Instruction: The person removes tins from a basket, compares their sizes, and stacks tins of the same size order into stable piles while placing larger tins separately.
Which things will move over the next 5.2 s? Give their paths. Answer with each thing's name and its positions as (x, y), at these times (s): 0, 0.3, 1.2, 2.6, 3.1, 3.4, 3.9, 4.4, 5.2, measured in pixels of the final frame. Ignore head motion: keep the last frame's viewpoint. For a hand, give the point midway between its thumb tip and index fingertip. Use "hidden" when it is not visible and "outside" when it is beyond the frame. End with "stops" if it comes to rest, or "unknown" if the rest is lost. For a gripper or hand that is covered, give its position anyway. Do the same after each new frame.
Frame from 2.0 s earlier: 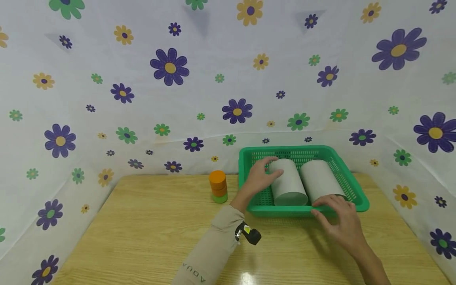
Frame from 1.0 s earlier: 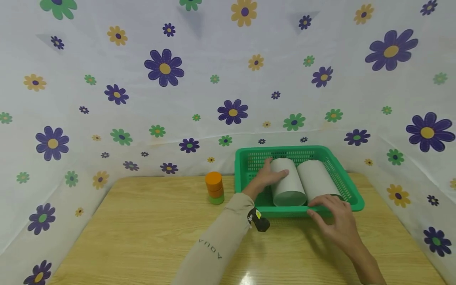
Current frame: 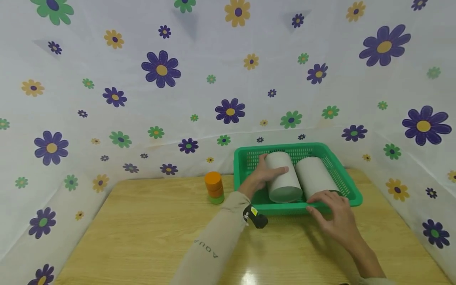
large white tin: (283, 177) (279, 167) (260, 158) (193, 175) (174, 173) (169, 173) (171, 175) (175, 179) (181, 185)
left hand: (276, 160) (272, 151) (250, 142) (179, 165) (161, 165) (158, 166) (163, 167) (169, 170) (177, 175)
right hand: (307, 204) (307, 204) (305, 205) (306, 215) stops

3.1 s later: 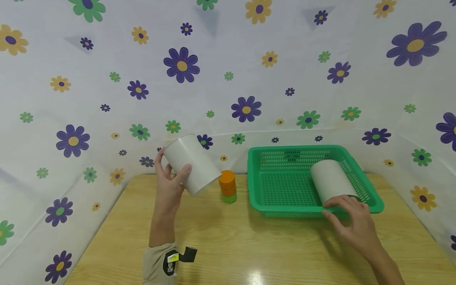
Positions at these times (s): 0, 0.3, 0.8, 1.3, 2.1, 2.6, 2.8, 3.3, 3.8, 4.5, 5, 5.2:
large white tin: (192, 164) (187, 164) (188, 167) (191, 172) (196, 178) stops
left hand: (179, 156) (176, 157) (181, 159) (185, 163) (192, 169) (194, 171) (194, 173) (198, 176) (197, 176) (196, 163) (223, 169) (236, 173)

